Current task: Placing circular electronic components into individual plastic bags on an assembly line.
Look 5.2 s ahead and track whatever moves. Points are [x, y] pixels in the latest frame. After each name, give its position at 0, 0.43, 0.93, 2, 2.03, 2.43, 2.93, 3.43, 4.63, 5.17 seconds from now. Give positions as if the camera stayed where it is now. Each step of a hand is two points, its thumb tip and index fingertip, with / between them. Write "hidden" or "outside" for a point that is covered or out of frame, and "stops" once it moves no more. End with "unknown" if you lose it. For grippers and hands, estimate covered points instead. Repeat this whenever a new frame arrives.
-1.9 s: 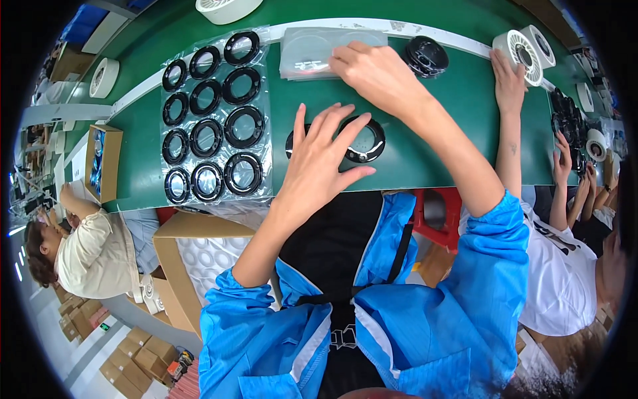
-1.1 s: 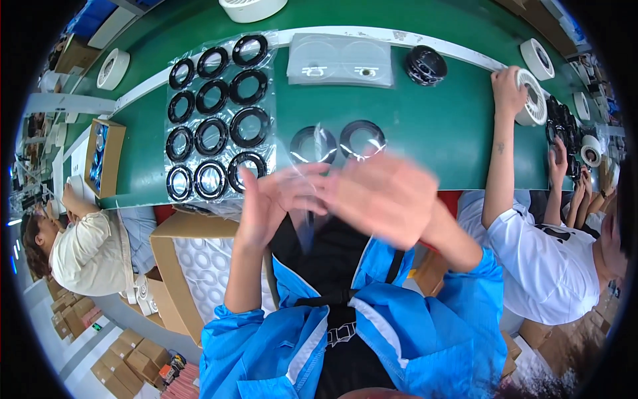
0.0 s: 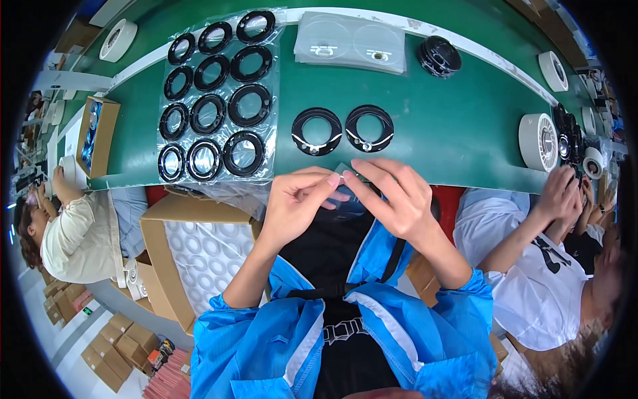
clear film backing sheet: [341, 195] [337, 181] [340, 211] [340, 212] [340, 212] [347, 207] [311, 219] [305, 196] [317, 207] [318, 244]
clear ring-shaped protective film: hidden [341, 209] [370, 134] [367, 134] [367, 133] [367, 130] [367, 130] [367, 130] hidden [366, 130]
clear ring-shaped protective film: hidden hidden hidden hidden hidden hidden hidden [303, 216] [320, 134] [319, 135]
left hand: [335, 177]/[344, 180] [315, 163]/[325, 171] [331, 198]/[331, 192] [332, 197]/[332, 191] [332, 196]/[332, 191] [340, 192]/[342, 190] [315, 214]/[315, 206] [281, 184]/[289, 183] [314, 207]/[314, 201] [305, 230]/[310, 228]
right hand: [361, 189]/[350, 172] [374, 217]/[373, 204] [393, 129]/[392, 125] [388, 128]/[390, 119] [389, 129]/[392, 118] [372, 209]/[375, 175] [332, 235]/[318, 215] [338, 221]/[331, 211] [340, 125]/[342, 120] [368, 142]/[370, 119]

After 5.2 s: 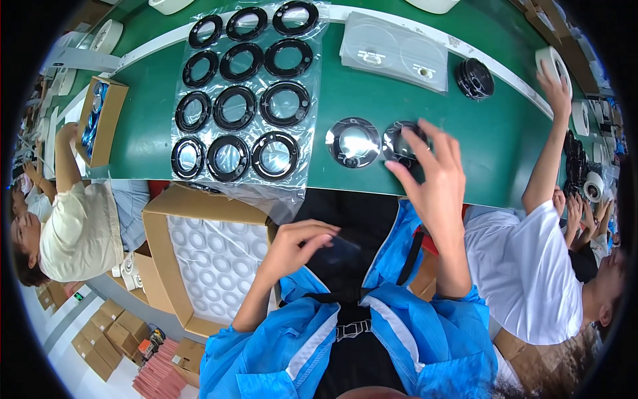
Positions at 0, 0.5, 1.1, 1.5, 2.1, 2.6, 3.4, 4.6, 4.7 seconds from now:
glossy black plastic ring: [404, 144] [350, 137] [345, 135] [369, 127] [473, 124] stops
glossy black plastic ring: [354, 143] [348, 141] [346, 139] [370, 131] [473, 127] hidden hidden hidden hidden
glossy black plastic ring: hidden [205, 184] [191, 183] [195, 186] [203, 190] [201, 198] [184, 202] [353, 141] [410, 147]
clear ring-shaped protective film: [404, 144] [350, 138] [346, 135] [371, 127] [473, 124] stops
left hand: [327, 235]/[331, 233] [225, 170]/[222, 162] [224, 180]/[224, 172] [211, 185]/[220, 174] [189, 199]/[200, 185] [192, 214]/[202, 191] [175, 202]/[178, 190] [277, 195]/[287, 189] [283, 191]/[289, 189]
right hand: [402, 155]/[408, 133] [348, 161]/[358, 115] [339, 161]/[343, 114] [361, 152]/[365, 106] [466, 129]/[487, 105] [252, 221]/[235, 195] [181, 224]/[187, 201] [348, 170]/[352, 119] [328, 171]/[336, 117]

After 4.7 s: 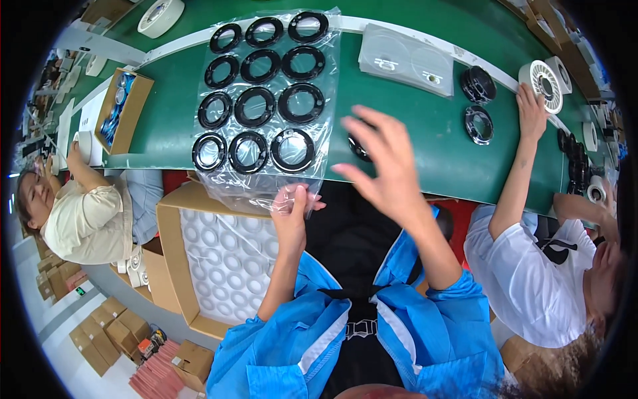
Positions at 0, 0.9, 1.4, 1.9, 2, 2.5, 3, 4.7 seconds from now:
clear film backing sheet: hidden [406, 60] [397, 57] [399, 58] [400, 60] [366, 198] [376, 203] [381, 214]
left hand: [299, 189]/[305, 188] [361, 263]/[377, 243] [404, 168]/[414, 128] [405, 168]/[414, 127] [407, 168]/[414, 125] [352, 147]/[387, 156] [366, 191]/[375, 187] [373, 197]/[370, 193]
right hand: [344, 166]/[353, 116] [426, 112]/[429, 102] [401, 79]/[399, 72] [399, 79]/[401, 74] [399, 80]/[402, 75] [381, 213]/[378, 202] [389, 198]/[384, 183] [427, 143]/[428, 140]

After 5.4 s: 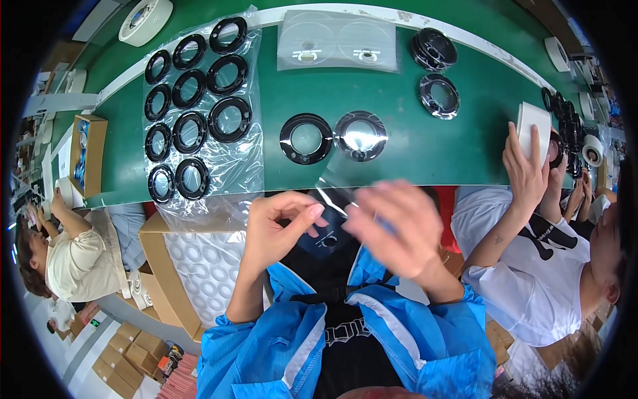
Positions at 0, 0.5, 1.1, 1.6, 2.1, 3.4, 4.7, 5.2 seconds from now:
clear film backing sheet: [331, 216] [316, 218] [315, 212] [315, 212] [316, 212] hidden hidden hidden
clear ring-shaped protective film: hidden hidden [309, 144] [310, 140] [308, 141] [310, 143] [306, 138] [305, 159]
left hand: [317, 212]/[321, 205] [300, 198]/[308, 196] [305, 210]/[304, 204] unknown
right hand: [358, 211]/[356, 186] [329, 208]/[316, 194] [329, 131]/[328, 127] [329, 128]/[330, 125] [329, 133]/[330, 125] [358, 156]/[359, 120] [319, 143]/[324, 132] [322, 162]/[327, 152]

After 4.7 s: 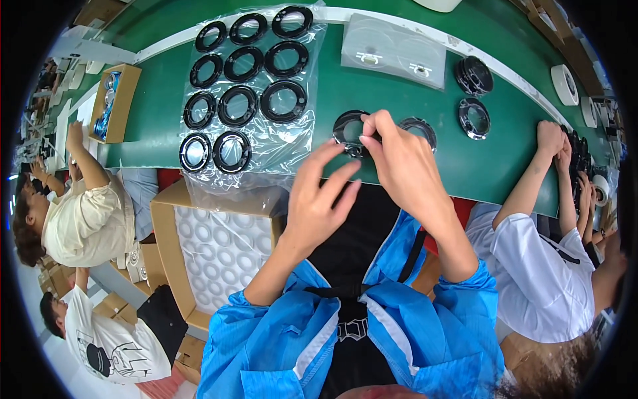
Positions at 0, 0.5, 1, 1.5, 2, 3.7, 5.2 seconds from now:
glossy black plastic ring: [416, 138] [416, 138] hidden hidden hidden [350, 138] [480, 119]
glossy black plastic ring: [356, 133] [356, 134] [360, 135] [360, 135] [360, 135] [346, 142] hidden
clear ring-shaped protective film: [416, 138] [416, 138] hidden hidden hidden [350, 138] [480, 119]
clear ring-shaped protective film: [355, 135] [353, 152] [363, 139] [361, 138] [361, 138] hidden hidden
left hand: [358, 189]/[351, 149] [358, 164]/[334, 103] [343, 187]/[329, 136] unknown
right hand: [368, 141]/[375, 131] [372, 158]/[378, 150] [379, 127]/[383, 127] [377, 124]/[380, 122] [376, 123]/[379, 121] [343, 165]/[345, 124] [247, 171]/[241, 154]

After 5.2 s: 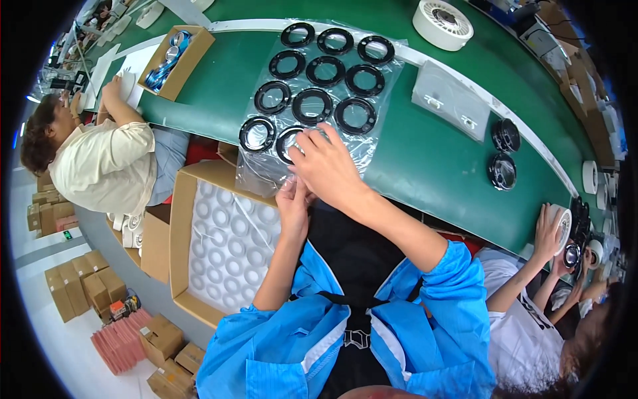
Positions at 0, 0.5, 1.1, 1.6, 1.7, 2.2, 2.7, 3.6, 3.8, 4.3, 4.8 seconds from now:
glossy black plastic ring: [295, 145] [417, 146] [418, 165] stops
glossy black plastic ring: [257, 135] [257, 135] [262, 147] [258, 120] [289, 85] [452, 180] [461, 180] stops
clear film backing sheet: hidden hidden hidden hidden hidden [450, 101] [450, 101] [444, 100] [443, 104] [420, 198] [409, 223]
left hand: [299, 178]/[307, 175] [288, 187]/[300, 169] [247, 177]/[256, 166] [257, 165]/[258, 162] [258, 161]/[260, 156] [317, 125]/[304, 100] [387, 172]/[401, 128] [436, 200]/[457, 166] [441, 200]/[449, 164] [407, 206]/[414, 204] [405, 205]/[408, 207]
right hand: [297, 168]/[296, 151] [426, 156]/[422, 155] [340, 176]/[344, 131] [257, 125]/[266, 123] [301, 71]/[294, 83] [465, 184]/[474, 176] [451, 158]/[475, 136] [437, 112]/[441, 109] [452, 121]/[459, 115] [447, 191]/[447, 184] [422, 221]/[422, 203]

